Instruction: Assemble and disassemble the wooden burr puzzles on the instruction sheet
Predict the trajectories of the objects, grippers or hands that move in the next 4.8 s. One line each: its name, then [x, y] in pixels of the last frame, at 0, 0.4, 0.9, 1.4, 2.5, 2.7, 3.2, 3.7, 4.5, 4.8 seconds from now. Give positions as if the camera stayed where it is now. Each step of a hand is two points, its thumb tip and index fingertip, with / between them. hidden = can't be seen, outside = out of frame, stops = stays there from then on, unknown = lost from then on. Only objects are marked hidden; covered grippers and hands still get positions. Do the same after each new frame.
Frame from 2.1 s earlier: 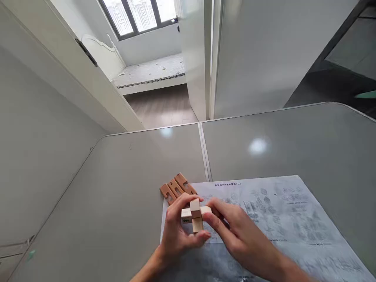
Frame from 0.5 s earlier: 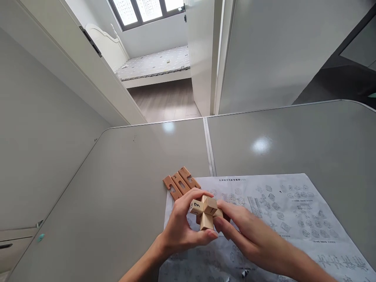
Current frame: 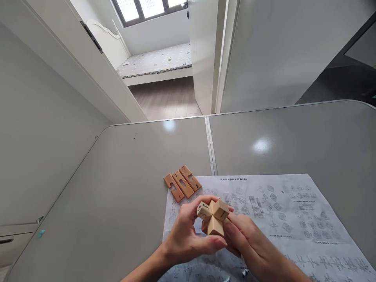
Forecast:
pale notched wooden burr bar: [214, 224] [230, 246] [238, 253] [241, 261] [209, 194] [212, 191] [203, 183] stops
pale notched burr bar marked 3: [206, 211] [214, 231] [222, 240] [226, 245] [239, 180] [225, 175] [219, 181] [226, 190] [225, 192] [217, 202]
pale notched wooden burr bar: [220, 210] [241, 235] [253, 245] [257, 256] [251, 177] [234, 175] [223, 191] [216, 192] [214, 200] [204, 192]
left hand: [230, 252]/[224, 206] outside/[244, 222] outside/[261, 229] outside/[266, 241] [218, 209]/[213, 181] [218, 205]/[216, 179] [217, 196]/[212, 169] [221, 203]/[219, 191] [222, 207]/[222, 196] [213, 191]/[210, 191]
right hand: [223, 222]/[230, 246] [232, 237]/[215, 261] [236, 241]/[233, 257] [245, 254]/[241, 269] [251, 182]/[251, 204] [237, 177]/[235, 194] [230, 188]/[236, 203] [225, 195]/[235, 207] [223, 198]/[223, 204] [219, 206]/[215, 203]

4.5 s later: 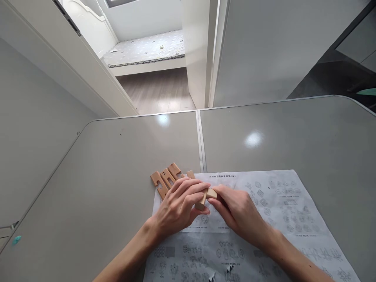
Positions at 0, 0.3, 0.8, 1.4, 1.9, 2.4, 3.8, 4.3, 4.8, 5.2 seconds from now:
pale notched burr bar marked 3: [212, 193] [204, 204] [208, 188] [203, 191] [199, 192] stops
pale notched wooden burr bar: [201, 200] [192, 192] [184, 187] [185, 185] [178, 189] [187, 190] stops
left hand: [209, 209]/[208, 198] [199, 193]/[197, 193] [182, 172]/[180, 182] [185, 173]/[184, 182] [187, 184]/[189, 185] [229, 247]/[215, 251] [230, 241]/[216, 244] stops
right hand: [210, 200]/[210, 204] [205, 208]/[201, 204] [214, 195]/[213, 193] [207, 201]/[206, 195] [209, 204]/[204, 201] [216, 199]/[210, 205] stops

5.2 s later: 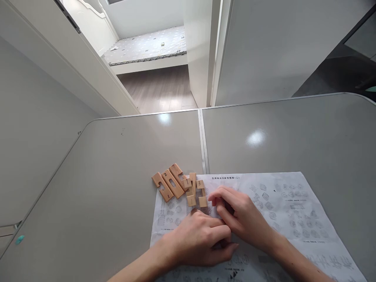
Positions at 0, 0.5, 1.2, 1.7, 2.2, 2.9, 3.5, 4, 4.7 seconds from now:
left hand: [232, 245]/[219, 248] [233, 245]/[220, 248] [233, 245]/[220, 248] [232, 244]/[220, 248] [233, 244]/[219, 248] [233, 246]/[219, 248] [236, 252]/[219, 253] [151, 199]/[154, 199] [182, 190]/[173, 169]

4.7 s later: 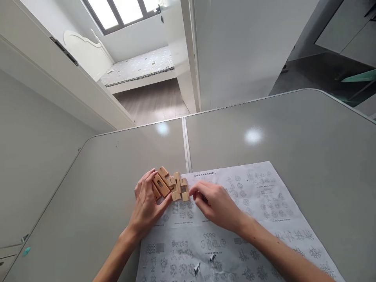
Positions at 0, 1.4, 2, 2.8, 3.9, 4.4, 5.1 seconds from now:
pale notched wooden burr bar: [177, 182] [177, 182] [177, 182] [177, 182] [175, 175] [170, 179] [162, 185]
pale notched wooden burr bar: [174, 190] [174, 190] [174, 190] hidden [167, 189] [163, 193] [157, 200]
flat brown notched piece marked 1: [155, 190] [145, 198] [147, 200] [159, 209] [215, 190] [215, 193] [204, 190]
flat brown slotted piece marked 2: [161, 185] [151, 194] [152, 195] [167, 203] [226, 193] [226, 196] [215, 194]
flat brown notched piece marked 3: [166, 177] [160, 189] [161, 190] [178, 198] [234, 183] [234, 186] [224, 183]
left hand: [169, 192]/[159, 173] [162, 202]/[153, 174] [163, 202]/[154, 174] [183, 222]/[169, 180] [206, 189]/[210, 175] [175, 194]/[186, 189] [204, 199]/[196, 216]
right hand: [198, 196]/[192, 200] [199, 197]/[192, 201] [199, 197]/[192, 201] [198, 194]/[192, 199] [218, 186]/[213, 183] [222, 187]/[212, 188] [211, 182]/[203, 186]

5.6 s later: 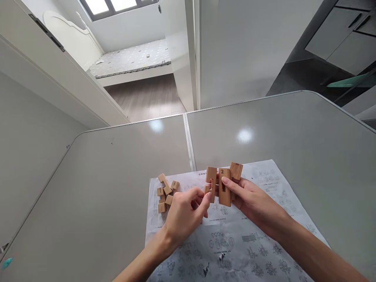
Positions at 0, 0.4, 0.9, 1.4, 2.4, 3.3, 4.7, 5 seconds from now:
flat brown notched piece marked 1: [210, 185] [211, 186] [209, 181] [207, 175] stops
flat brown slotted piece marked 2: [224, 186] [235, 174] [214, 178] [201, 178] [202, 176] [209, 177] [201, 172] [203, 173]
flat brown notched piece marked 3: [235, 177] [250, 172] [226, 172] [223, 171] [209, 184] [212, 186] [212, 192] [213, 192]
left hand: [211, 195]/[208, 208] [210, 198]/[204, 210] [213, 197]/[203, 202] [202, 186]/[206, 190] [197, 187]/[203, 174] [200, 191]/[209, 175] [193, 186]/[199, 171] [194, 186]/[201, 171]
right hand: [221, 175]/[212, 177] [234, 166]/[226, 173] [214, 169]/[202, 176] [212, 169]/[200, 170] [205, 190]/[207, 204] [205, 189]/[211, 204] [205, 201]/[219, 210] [205, 200]/[219, 210]

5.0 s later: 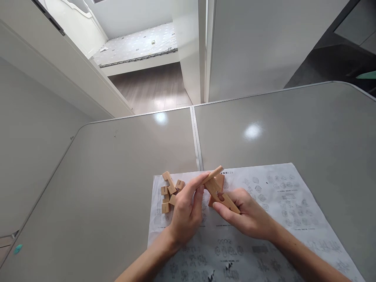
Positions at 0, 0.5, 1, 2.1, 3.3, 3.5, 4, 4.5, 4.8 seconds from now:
flat brown slotted piece marked 2: [212, 175] [217, 179] [222, 184] [221, 181] [219, 179] [219, 179] [220, 180] [221, 180] [211, 176]
flat brown notched piece marked 3: [222, 196] [222, 195] [219, 190] [219, 189] [219, 189] [219, 189] [219, 189] [220, 190] [215, 191]
left hand: [201, 188]/[210, 173] [204, 191]/[216, 175] [209, 196]/[222, 181] [205, 191]/[218, 177] [205, 191]/[217, 175] [206, 192]/[219, 176] [207, 191]/[219, 177] [206, 191]/[219, 177] [199, 189]/[207, 172]
right hand: [213, 205]/[229, 216] [214, 203]/[232, 213] [212, 199]/[229, 212] [211, 198]/[230, 215] [210, 199]/[230, 213] [211, 201]/[233, 212] [212, 201]/[234, 212] [212, 201]/[232, 215] [211, 210]/[221, 206]

